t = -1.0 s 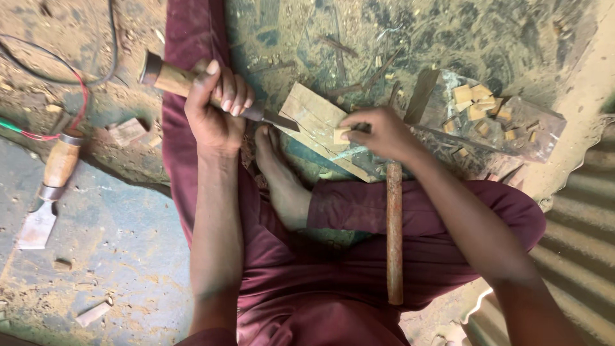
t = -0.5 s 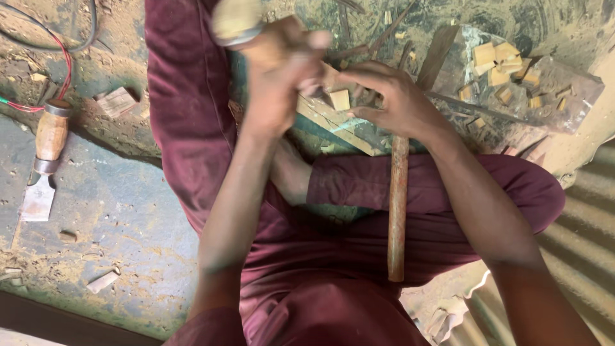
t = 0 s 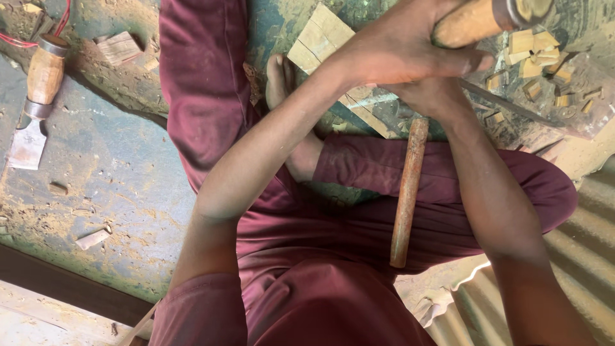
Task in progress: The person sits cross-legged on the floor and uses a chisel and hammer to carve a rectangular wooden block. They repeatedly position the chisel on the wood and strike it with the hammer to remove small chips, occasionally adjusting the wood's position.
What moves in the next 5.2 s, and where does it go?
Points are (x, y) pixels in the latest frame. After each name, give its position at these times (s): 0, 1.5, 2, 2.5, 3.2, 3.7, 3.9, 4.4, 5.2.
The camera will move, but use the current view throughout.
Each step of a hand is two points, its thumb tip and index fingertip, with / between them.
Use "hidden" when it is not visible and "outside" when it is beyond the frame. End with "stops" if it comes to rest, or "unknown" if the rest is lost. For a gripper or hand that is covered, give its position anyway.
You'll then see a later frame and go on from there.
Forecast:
wooden-handled chisel with metal ring: (452, 31) hidden hidden (426, 37) (417, 50) (420, 46) (415, 48) (405, 52) outside
wooden-handled hammer: (409, 181) (409, 181) (409, 181) (444, 168) (600, 213) (534, 115) outside outside (483, 149)
right hand: (380, 78)/(388, 55) (382, 73)/(390, 60) (401, 74)/(417, 68) (432, 132)/(449, 100) (496, 127)/(514, 87) (577, 148)/(563, 107) (560, 142)/(579, 82) (524, 145)/(556, 77) (476, 126)/(494, 82)

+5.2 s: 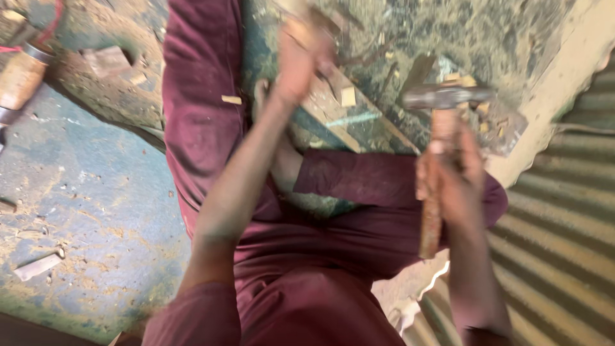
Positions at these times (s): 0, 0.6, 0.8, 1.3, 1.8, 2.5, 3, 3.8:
wooden-handled chisel with metal ring: (309, 40) (394, 71) (395, 72) (398, 73) (395, 86) (384, 84) (383, 85) (282, 131)
wooden-handled hammer: (439, 159) (392, 187) (390, 187) (388, 186) (506, 172) (534, 157) (516, 139) (363, 188)
left hand: (345, 45)/(341, 29) (422, 86)/(427, 59) (422, 87)/(426, 61) (424, 85)/(426, 66) (417, 101)/(414, 87) (409, 103)/(410, 90) (403, 94)/(402, 86) (310, 149)/(303, 128)
right hand: (431, 145)/(440, 114) (382, 154)/(375, 151) (380, 153)/(371, 150) (379, 152)/(371, 147) (477, 157)/(486, 130) (475, 129)/(485, 107) (489, 147)/(500, 125) (326, 122)/(332, 104)

